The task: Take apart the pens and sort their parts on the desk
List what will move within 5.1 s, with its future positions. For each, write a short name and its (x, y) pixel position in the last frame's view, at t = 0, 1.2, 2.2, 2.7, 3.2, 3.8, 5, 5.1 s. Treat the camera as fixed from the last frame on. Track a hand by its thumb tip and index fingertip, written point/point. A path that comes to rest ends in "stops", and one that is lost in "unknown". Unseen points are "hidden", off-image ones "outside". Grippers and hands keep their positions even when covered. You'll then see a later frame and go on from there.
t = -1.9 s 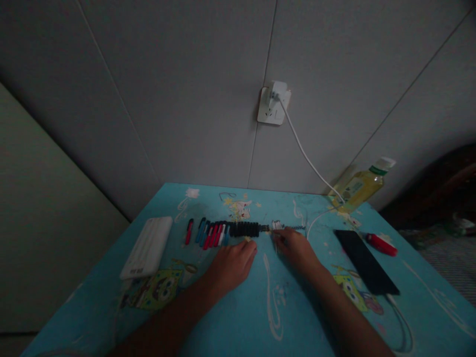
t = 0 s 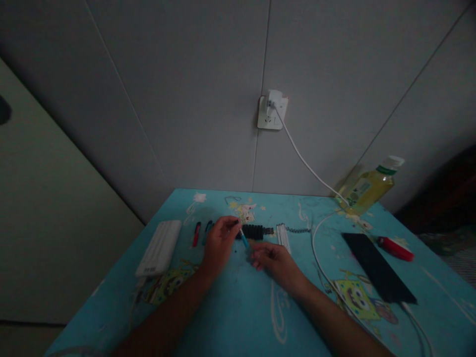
blue pen barrel with black clip: (244, 239) hidden hidden hidden (198, 237) stops
left hand: (239, 225)/(237, 220) (199, 222)/(198, 222) (203, 238)/(205, 236) (227, 236)/(226, 239) (262, 265)/(253, 269) (280, 293)/(265, 280) (274, 291)/(263, 290) (273, 291)/(263, 291)
right hand: (255, 253)/(251, 250) (268, 235)/(265, 232) (258, 213)/(254, 207) (273, 223)/(262, 221) (283, 252)/(277, 259) (257, 278)/(259, 284) (276, 270)/(265, 275) (274, 269)/(265, 275)

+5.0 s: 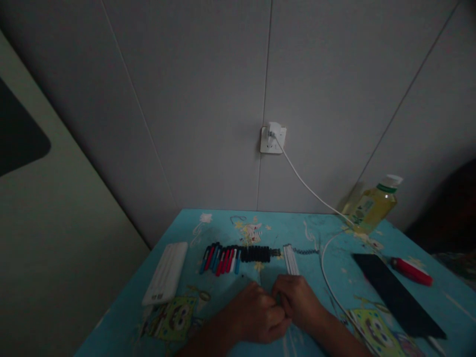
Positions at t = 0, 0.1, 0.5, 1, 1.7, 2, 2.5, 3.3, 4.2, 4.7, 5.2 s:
blue pen barrel with black clip: (237, 262) (237, 262) (237, 262) (237, 262) (237, 262) (238, 260) (239, 257) (248, 255) (262, 261) (254, 254) (255, 260)
left hand: (285, 324)/(274, 322) (284, 323)/(274, 323) (286, 326)/(275, 324) (287, 325)/(274, 324) (272, 289)/(264, 290) (237, 254)/(236, 257) (238, 259)/(236, 259) (244, 259)/(244, 262) (262, 268)/(263, 265) (255, 264)/(256, 242) (260, 262)/(251, 252)
right hand: (285, 297)/(274, 303) (284, 297)/(274, 304) (284, 297)/(274, 305) (284, 297)/(273, 304) (283, 294)/(276, 303) (286, 297)/(273, 303) (286, 297)/(273, 302) (284, 293)/(273, 297) (280, 257)/(273, 253) (262, 233)/(260, 230) (279, 252)/(276, 251)

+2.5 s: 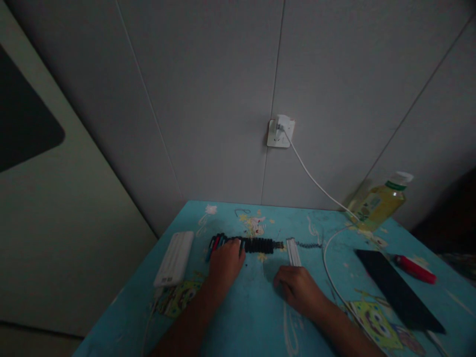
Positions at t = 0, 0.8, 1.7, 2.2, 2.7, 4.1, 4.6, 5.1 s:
blue pen barrel with black clip: (242, 247) (251, 245) (265, 252) (257, 244) (258, 250) (275, 261) (268, 258) (262, 252)
left hand: (241, 249)/(239, 249) (248, 249)/(248, 252) (265, 258)/(267, 255) (259, 254)/(260, 233) (263, 252)/(254, 243) (279, 270)/(280, 266) (271, 258)/(271, 258) (266, 254)/(270, 251)
right hand: (287, 286)/(275, 290) (286, 282)/(275, 286) (283, 249)/(277, 245) (266, 226)/(263, 222) (283, 244)/(279, 243) (284, 262)/(277, 255) (288, 250)/(282, 245) (285, 251)/(286, 250)

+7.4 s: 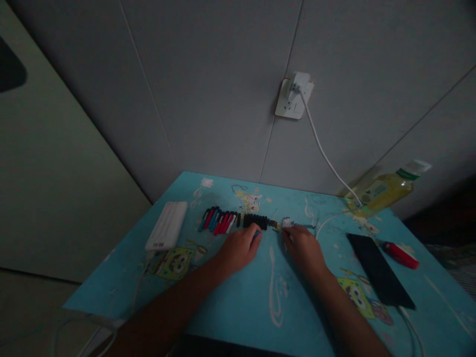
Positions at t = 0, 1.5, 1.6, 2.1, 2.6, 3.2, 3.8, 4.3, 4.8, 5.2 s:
white ink refill: hidden hidden hidden (279, 217) (286, 221) (284, 230) (266, 231) (264, 238) (264, 240) (263, 231)
left hand: (260, 236)/(261, 234) (262, 240)/(264, 239) (262, 240)/(264, 239) (262, 237)/(266, 237) (264, 244)/(265, 241) (269, 245)/(272, 241) (265, 237)/(266, 237) (266, 242)/(265, 241) (266, 244)/(264, 242) (261, 235)/(261, 237)
right hand: (285, 233)/(282, 233) (289, 232)/(289, 237) (290, 229)/(289, 233) (289, 225)/(284, 225) (289, 224)/(284, 223) (288, 229)/(288, 229) (275, 234)/(272, 228) (273, 236)/(271, 237) (271, 238)/(270, 243) (279, 231)/(275, 233)

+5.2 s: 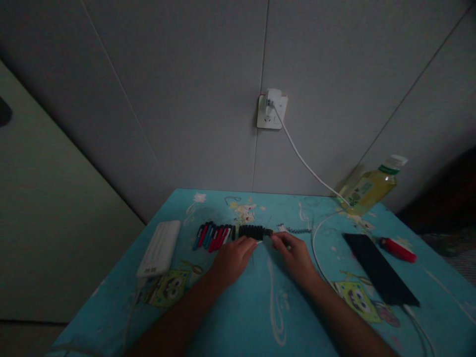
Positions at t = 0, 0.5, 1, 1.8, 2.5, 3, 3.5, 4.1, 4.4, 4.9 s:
black pen grip section: hidden hidden (260, 232) (260, 232) (260, 232) (261, 234) (269, 232) (266, 233) (265, 236) (261, 242)
left hand: (256, 246)/(257, 248) (255, 246)/(255, 251) (254, 246)/(254, 251) (256, 248)/(255, 253) (249, 238)/(248, 247) (251, 238)/(249, 246) (250, 239)/(253, 240) (253, 241)/(254, 240) (253, 245)/(253, 244) (253, 247)/(260, 240)
right hand: (274, 240)/(271, 242) (276, 239)/(274, 240) (274, 240)/(271, 240) (272, 243)/(268, 239) (264, 244)/(262, 232) (266, 238)/(266, 238) (277, 235)/(275, 229) (276, 236)/(272, 230) (276, 240)/(269, 234) (272, 242)/(265, 238)

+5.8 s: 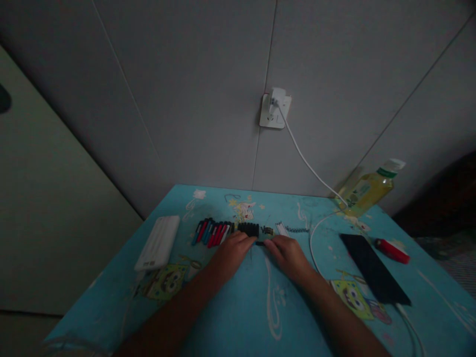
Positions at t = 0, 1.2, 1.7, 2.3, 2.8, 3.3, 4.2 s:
blue pen barrel with black clip: hidden (227, 206) (236, 207) (252, 232) (251, 235) (252, 239) (249, 227)
black pen grip section: (261, 244) (242, 211) (254, 216) (271, 234) (273, 239) (271, 243) (268, 226)
left hand: (251, 245)/(259, 239) outside outside (246, 229)/(247, 233) (246, 234)/(249, 233) (245, 241)/(248, 236) (246, 232)/(247, 229)
right hand: (267, 242)/(267, 249) (244, 217)/(249, 218) (253, 218)/(254, 219) (277, 240)/(269, 234) (276, 243)/(272, 244) (277, 246)/(274, 255) (312, 230)/(308, 227)

